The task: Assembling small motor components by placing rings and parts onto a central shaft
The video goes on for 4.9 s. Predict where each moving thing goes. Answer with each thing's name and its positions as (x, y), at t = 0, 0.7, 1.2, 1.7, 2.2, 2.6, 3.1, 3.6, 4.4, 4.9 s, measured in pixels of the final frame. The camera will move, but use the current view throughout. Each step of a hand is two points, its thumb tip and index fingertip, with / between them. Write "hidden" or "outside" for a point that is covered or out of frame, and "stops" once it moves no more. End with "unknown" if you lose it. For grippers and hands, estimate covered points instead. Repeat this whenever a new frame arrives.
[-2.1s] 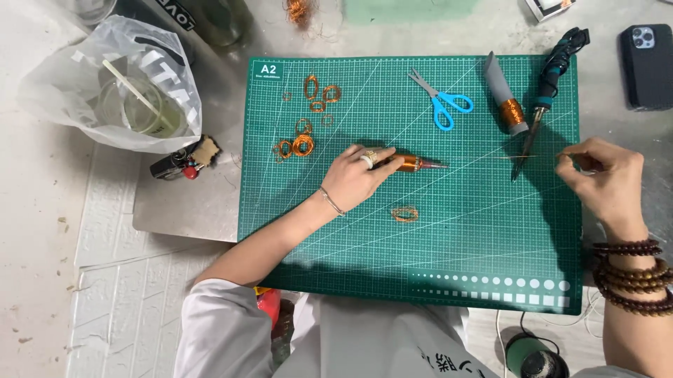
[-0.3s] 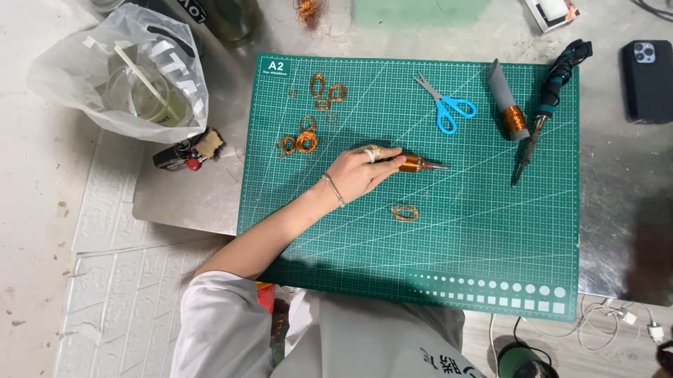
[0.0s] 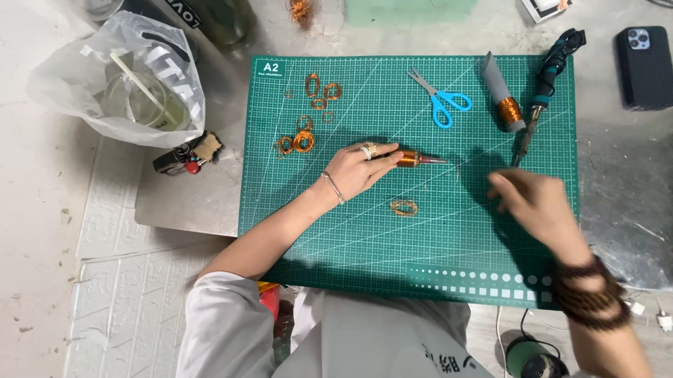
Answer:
thin copper wire strand: (468, 166) (442, 158) hidden hidden hidden (469, 138) (475, 163) (439, 187) (414, 173) (411, 159)
left hand: (393, 167)/(406, 157) (395, 165)/(403, 154) (393, 165)/(403, 155) (396, 168)/(403, 161) (395, 170)/(397, 146) (395, 167)/(398, 148) (394, 165)/(396, 149) (408, 187)/(408, 155) (403, 175)/(407, 172) (399, 164)/(400, 165)
right hand: (494, 180)/(491, 185) (454, 158)/(454, 153) (658, 127)/(649, 129) unknown

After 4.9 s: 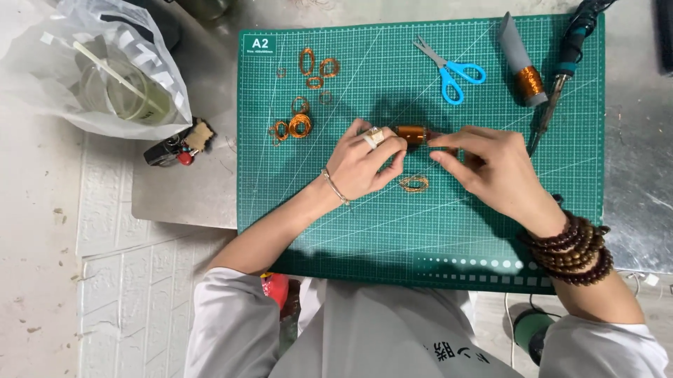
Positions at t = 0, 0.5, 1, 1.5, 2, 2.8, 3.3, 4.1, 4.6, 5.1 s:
thin copper wire strand: (419, 146) (451, 134) (464, 112) (442, 128) (422, 156) (453, 131) (442, 135) (442, 125) (442, 134) (437, 137)
left hand: (405, 152)/(406, 152) (394, 134)/(396, 128) (397, 152)/(398, 127) (401, 141)/(406, 118) (413, 155)/(414, 152) (396, 137)/(395, 135) (434, 134)/(428, 133) (399, 145)/(400, 131) (398, 151)/(408, 144) (398, 152)/(408, 147)
right hand: (436, 155)/(431, 143) (473, 134)/(468, 133) (478, 109)/(474, 107) (455, 125)/(450, 122) (436, 160)/(425, 156) (475, 157)/(465, 127) (453, 139)/(443, 141) (456, 122)/(451, 125) (453, 130)/(449, 133) (447, 135)/(443, 137)

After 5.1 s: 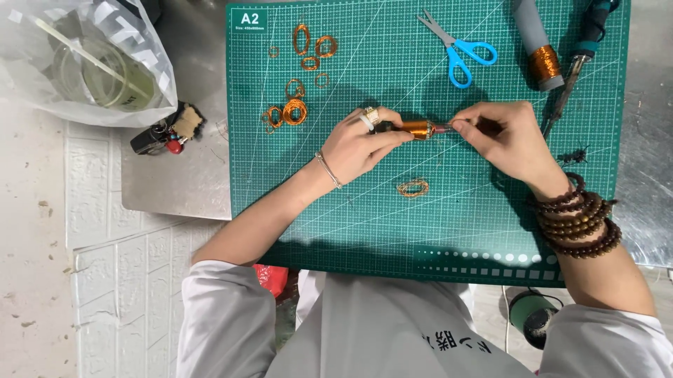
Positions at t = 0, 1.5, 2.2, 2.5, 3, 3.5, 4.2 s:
thin copper wire strand: (443, 126) (439, 126) (437, 126) (435, 129) (435, 129) (439, 124) (424, 151)
left hand: (400, 141)/(410, 136) (398, 142)/(405, 140) (397, 143)/(404, 141) (396, 142)/(403, 141) (396, 143)/(404, 144) (404, 139)/(408, 131) (414, 156)/(418, 154)
right hand: (454, 124)/(449, 126) (448, 125)/(443, 125) (444, 127)/(446, 132) (442, 129)/(444, 135) (441, 133)/(439, 133) (451, 126)/(444, 123) (434, 157)/(426, 156)

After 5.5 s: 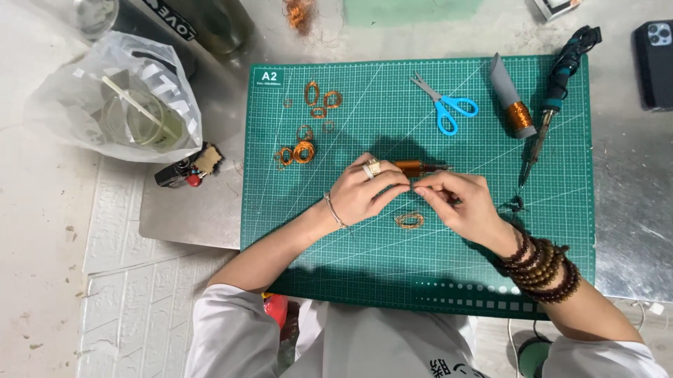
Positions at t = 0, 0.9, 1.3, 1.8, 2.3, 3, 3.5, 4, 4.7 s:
thin copper wire strand: (411, 187) (413, 186) (435, 162) (433, 162) (431, 166) stops
left hand: (407, 186)/(410, 182) (407, 188)/(410, 184) (388, 166)/(391, 157) (395, 177)/(394, 159) stops
right hand: (420, 190)/(413, 188) (420, 190)/(415, 187) (448, 159)/(443, 159) (449, 161)/(445, 162) (443, 167)/(441, 167) (438, 168)/(438, 168) (438, 165)/(437, 163) (438, 173)/(436, 172) (438, 167)/(440, 168)

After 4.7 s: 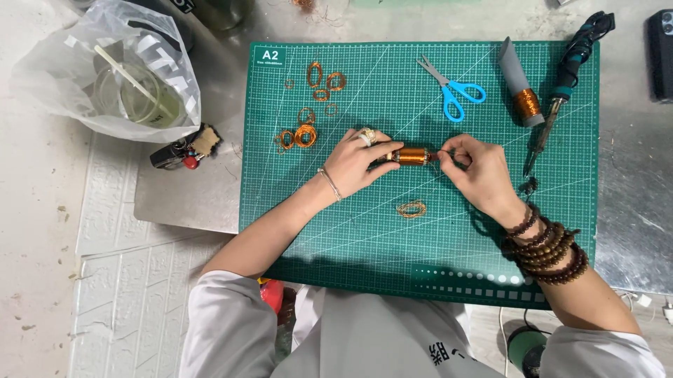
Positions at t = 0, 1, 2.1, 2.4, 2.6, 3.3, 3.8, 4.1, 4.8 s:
right hand: (444, 154)/(446, 155) (437, 160)/(434, 160) (436, 158)/(437, 156) (435, 156)/(431, 156) (438, 156)/(437, 156) (436, 158)/(437, 158) (431, 159)/(431, 158) (435, 161)/(438, 161) (438, 160)/(437, 160)

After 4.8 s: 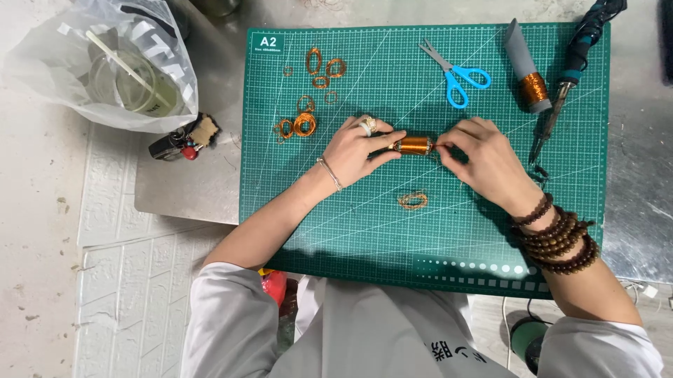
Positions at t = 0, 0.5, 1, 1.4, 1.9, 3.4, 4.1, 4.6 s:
thin copper wire strand: (433, 144) (435, 144) (463, 136) (467, 138) (467, 141) (452, 130) (423, 128) (415, 128)
left hand: (399, 155)/(400, 136) (395, 144)/(396, 142) (390, 141)/(390, 140) (386, 142)/(385, 142) (381, 142)/(380, 141) (366, 130)/(367, 131) (351, 121)/(353, 127) (335, 112)/(335, 121)
right hand: (440, 147)/(440, 148) (443, 150)/(443, 146) (482, 143)/(475, 125) (488, 140)/(478, 127) (492, 158)/(487, 145) (564, 99)/(559, 113) (492, 116)/(488, 98) (476, 114)/(474, 110)

